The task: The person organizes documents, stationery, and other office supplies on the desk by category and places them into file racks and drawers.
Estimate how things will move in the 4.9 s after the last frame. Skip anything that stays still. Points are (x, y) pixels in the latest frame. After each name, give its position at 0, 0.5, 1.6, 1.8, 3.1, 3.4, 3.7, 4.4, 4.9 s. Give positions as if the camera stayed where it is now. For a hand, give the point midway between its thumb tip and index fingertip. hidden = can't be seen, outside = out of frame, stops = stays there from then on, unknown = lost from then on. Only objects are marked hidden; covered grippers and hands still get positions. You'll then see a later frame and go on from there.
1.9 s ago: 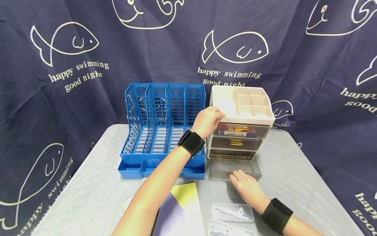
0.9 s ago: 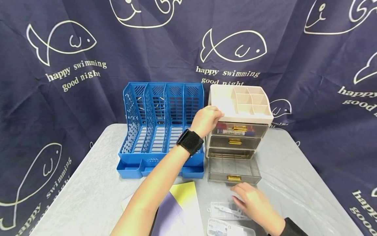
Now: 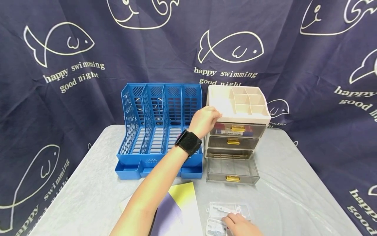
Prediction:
clear compass case with white label: (224, 229) (224, 228) (223, 222) (223, 220) (228, 166) (229, 158) (228, 156) (227, 158) (225, 162)

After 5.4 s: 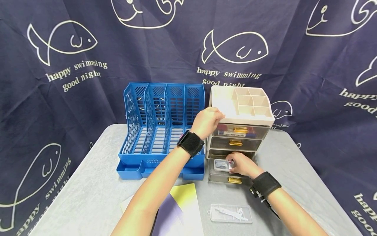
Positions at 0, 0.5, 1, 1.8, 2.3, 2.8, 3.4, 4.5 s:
right hand: (227, 168) (227, 169) (227, 167) (225, 171) (222, 185) (221, 200) (220, 210) (222, 215)

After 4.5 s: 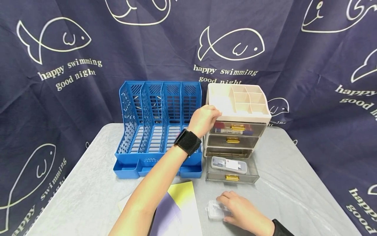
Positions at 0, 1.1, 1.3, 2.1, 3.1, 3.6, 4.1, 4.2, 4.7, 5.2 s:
clear plastic compass case: (226, 210) (231, 179) (232, 172) (230, 161) (225, 163) (226, 163) (226, 163) (226, 163) (227, 164) (231, 162)
right hand: (220, 213) (226, 180) (228, 173) (227, 161) (223, 164) (224, 164) (225, 161) (225, 161) (224, 166) (224, 175)

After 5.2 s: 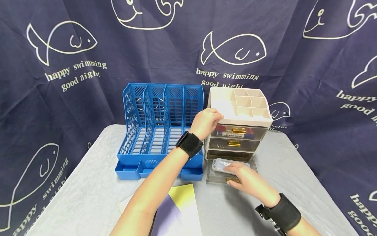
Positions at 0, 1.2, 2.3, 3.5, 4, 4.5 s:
smoky transparent drawer with gold handle: (232, 174) (233, 173) (232, 171) (232, 169) (232, 166) (231, 161)
right hand: (225, 177) (225, 189) (228, 185) (229, 181) (230, 176) (230, 169)

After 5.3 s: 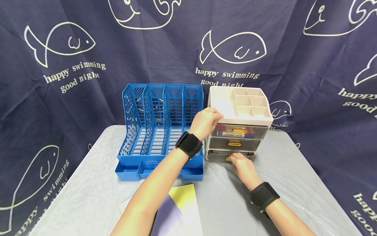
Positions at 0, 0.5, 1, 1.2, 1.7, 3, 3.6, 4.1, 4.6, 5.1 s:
purple notebook with green spine: (165, 218) (165, 218) (165, 218) (165, 218) (165, 218) (165, 218) (165, 218) (165, 218) (165, 218) (154, 226)
left hand: (221, 118) (221, 118) (220, 118) (221, 118) (221, 117) (171, 143) (151, 177) (132, 193) (119, 218) (120, 230)
right hand: (230, 161) (229, 159) (230, 159) (228, 159) (226, 166) (215, 192) (206, 198) (197, 207) (186, 215) (182, 217)

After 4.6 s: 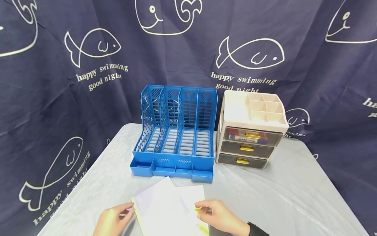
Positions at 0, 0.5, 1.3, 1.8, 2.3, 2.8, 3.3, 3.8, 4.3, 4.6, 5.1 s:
purple notebook with green spine: (167, 212) (164, 214) (165, 211) (165, 207) (165, 203) (177, 191) (204, 181) (219, 178) (222, 175) (220, 166) (197, 134)
left hand: (131, 209) (131, 221) (137, 217) (141, 212) (141, 206) (152, 191) (176, 184) (192, 181) (197, 176) (194, 168) (175, 141)
right hand: (194, 213) (190, 216) (187, 216) (189, 216) (188, 215) (205, 203) (224, 198) (233, 194) (237, 191) (237, 190) (234, 196)

